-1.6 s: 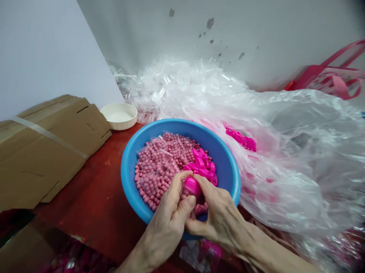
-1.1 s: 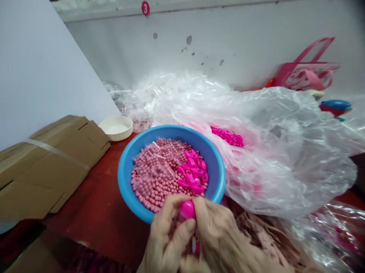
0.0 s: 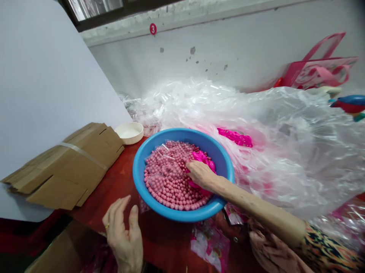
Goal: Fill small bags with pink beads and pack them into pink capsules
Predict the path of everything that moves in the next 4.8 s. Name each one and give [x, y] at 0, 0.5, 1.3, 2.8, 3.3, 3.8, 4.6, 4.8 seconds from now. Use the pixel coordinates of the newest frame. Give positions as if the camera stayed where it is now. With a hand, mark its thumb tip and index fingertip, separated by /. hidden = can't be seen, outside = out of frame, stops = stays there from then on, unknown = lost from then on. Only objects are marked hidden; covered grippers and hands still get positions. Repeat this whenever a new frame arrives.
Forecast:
clear capsule of pink beads: hidden hidden [183, 185] [185, 191] [184, 195] stops
pink hinged capsule lid: hidden [198, 178] [204, 180] [192, 178] [188, 183] stops
left hand: [135, 205]/[132, 196] [154, 180]/[151, 179] [185, 179]/[181, 181] [190, 189]/[192, 181] [189, 185]/[191, 195] [193, 194]/[198, 192] [193, 195]/[196, 198] [191, 194]/[197, 197]
right hand: [184, 176]/[185, 170] [185, 158]/[186, 159] [196, 167]/[196, 169] [193, 178]/[195, 181] [199, 189]/[196, 195] [198, 186]/[182, 182] [201, 189]/[183, 179] [200, 190]/[184, 179]

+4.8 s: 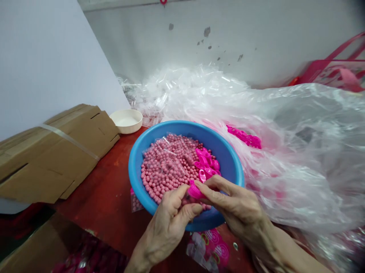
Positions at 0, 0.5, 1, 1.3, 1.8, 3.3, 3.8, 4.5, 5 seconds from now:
clear capsule of pink beads: [192, 201] [190, 202] [189, 198] [190, 199] [189, 200] [191, 202] [192, 204] [189, 192] [187, 191]
pink hinged capsule lid: [196, 190] [206, 197] [200, 185] [206, 180] [195, 185] [191, 188] [191, 188] [186, 180] [185, 178]
left hand: [200, 202]/[206, 205] [215, 228]/[205, 188] [205, 212]/[193, 192] [207, 212]/[195, 195] [201, 208]/[198, 195] [193, 202]/[194, 196] [195, 208]/[200, 201] [182, 190]/[181, 176] [186, 184]/[183, 164]
right hand: [211, 198]/[194, 185] [223, 207]/[206, 191] [204, 193]/[204, 183] [211, 188]/[207, 179] [208, 198]/[195, 186] [208, 201]/[197, 183] [212, 204]/[198, 180] [195, 199]/[188, 172] [187, 202]/[189, 175]

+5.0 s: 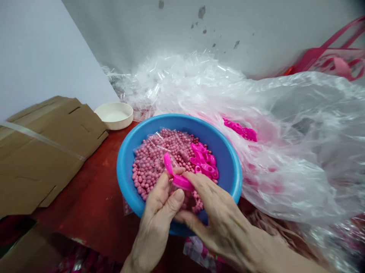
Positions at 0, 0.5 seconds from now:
left hand: [181, 187]/[178, 163] [186, 191]/[186, 169]
right hand: [183, 208]/[184, 176] [178, 205]/[186, 197]

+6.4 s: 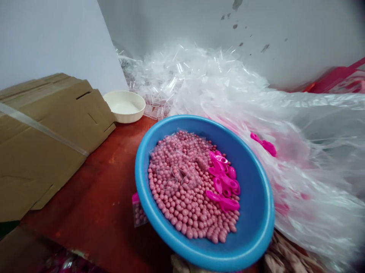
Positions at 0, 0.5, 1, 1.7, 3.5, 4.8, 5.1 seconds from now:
clear bead capsule with pink lid: [139, 211] [139, 211] [139, 211] [139, 211] [139, 211] [195, 226] [195, 229]
clear capsule of pink beads: hidden hidden outside outside outside hidden [202, 209]
pink hinged capsule lid: hidden hidden outside outside outside hidden [198, 198]

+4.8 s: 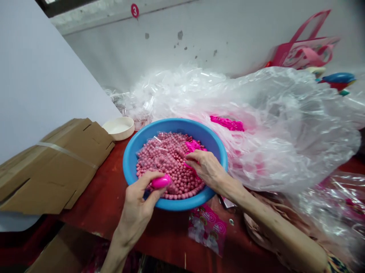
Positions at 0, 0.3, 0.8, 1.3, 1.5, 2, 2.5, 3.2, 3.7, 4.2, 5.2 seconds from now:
clear bead capsule with pink lid: [159, 184] [161, 188] [166, 191] [161, 186] stops
clear capsule of pink beads: hidden hidden hidden hidden [154, 165] [167, 167] [178, 162] [184, 165] [181, 164] [178, 164] [184, 167]
pink hinged capsule lid: hidden hidden [197, 161] [198, 163] [201, 162] [188, 158] [190, 158] [196, 159] [194, 160] [198, 163] [191, 150]
left hand: [163, 185]/[162, 177] [166, 185]/[168, 182] [164, 188]/[168, 183] [153, 173]/[152, 176] [154, 171]/[152, 174] [170, 167]/[169, 166] [190, 163]/[184, 162] [191, 166]/[185, 160] [188, 165]/[183, 158] [186, 167]/[180, 159] [186, 167]/[183, 161]
right hand: [188, 163]/[185, 167] [196, 168]/[193, 173] [193, 153]/[200, 159] [192, 154]/[194, 152] [196, 150]/[195, 152] [186, 159]/[190, 167] [188, 158]/[182, 166] [195, 155]/[193, 166] [193, 155]/[191, 166] [191, 161]/[194, 157] [191, 146]/[181, 147]

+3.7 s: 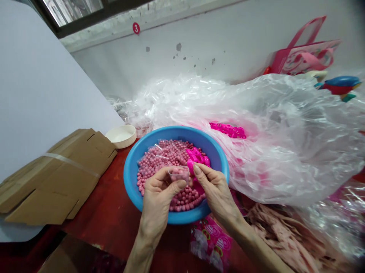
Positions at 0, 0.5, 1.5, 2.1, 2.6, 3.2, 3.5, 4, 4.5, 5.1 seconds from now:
clear capsule of pink beads: [179, 176] [176, 175] [183, 179] [179, 179] [179, 176] [181, 177] [184, 180] [178, 177] [183, 184] [185, 205]
pink hinged capsule lid: [193, 171] [197, 174] [189, 161] [183, 170] [184, 169] [190, 162] [189, 152] [200, 157] [191, 167] [201, 194]
left hand: [187, 177]/[181, 169] [185, 179]/[179, 170] [185, 179]/[182, 172] [187, 179]/[185, 169] [184, 177]/[183, 169] [186, 179]/[184, 171] [187, 181]/[184, 172] [181, 176]/[179, 169] [187, 180]/[189, 172] [187, 186]/[190, 195]
right hand: [192, 166]/[190, 177] [189, 172]/[194, 168] [189, 157]/[180, 158] [189, 172]/[174, 163] [190, 168]/[177, 162] [185, 148]/[183, 150] [187, 140]/[191, 142] [184, 161]/[188, 159] [181, 167]/[182, 171] [203, 195]/[188, 183]

